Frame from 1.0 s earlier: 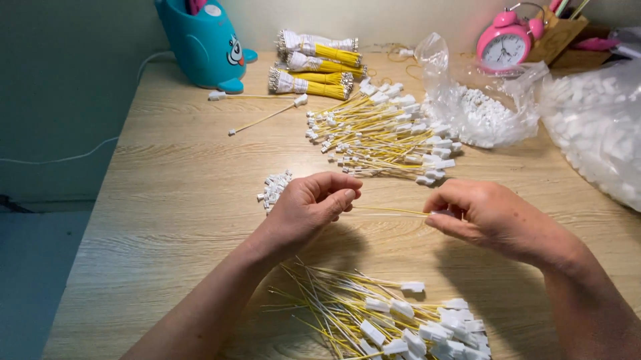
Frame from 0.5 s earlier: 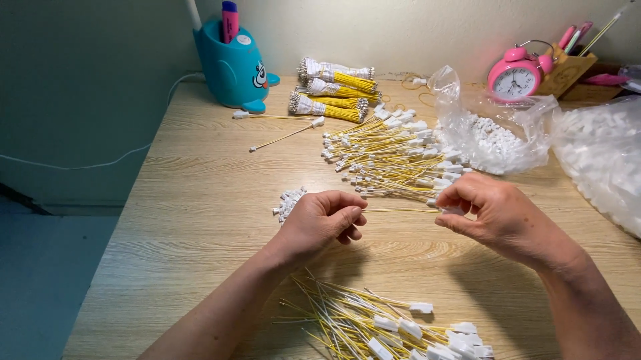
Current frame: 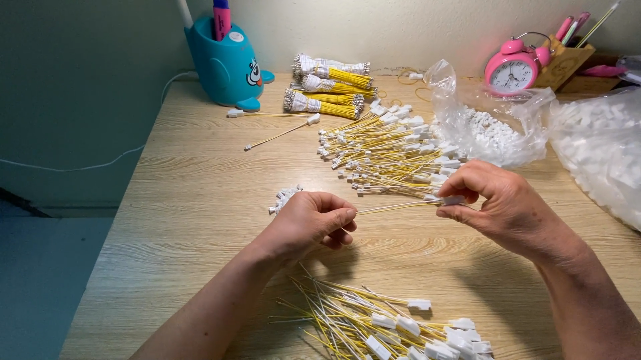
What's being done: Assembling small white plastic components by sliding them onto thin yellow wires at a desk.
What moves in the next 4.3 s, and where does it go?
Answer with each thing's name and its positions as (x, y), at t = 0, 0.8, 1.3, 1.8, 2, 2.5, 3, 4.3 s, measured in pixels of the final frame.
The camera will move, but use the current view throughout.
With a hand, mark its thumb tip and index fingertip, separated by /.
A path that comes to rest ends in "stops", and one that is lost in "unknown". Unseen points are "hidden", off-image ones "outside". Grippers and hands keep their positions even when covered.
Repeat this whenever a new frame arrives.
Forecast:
yellow wire pair with white connector: (406, 206) (360, 217) (361, 214) (366, 210) (361, 217) (364, 223) (363, 223) (376, 214)
left hand: (354, 211)/(355, 219) (355, 219)/(355, 222) (355, 218)/(354, 220) (331, 205)/(332, 192) (284, 179)/(288, 173) (305, 199)/(305, 195) (304, 197)/(302, 199) (353, 204)/(359, 202)
right hand: (439, 212)/(443, 200) (361, 216)/(358, 224) (366, 219)/(368, 222) (373, 209)/(371, 214) (367, 214)/(370, 225) (370, 221)/(368, 224) (367, 221)/(366, 223) (379, 207)/(376, 210)

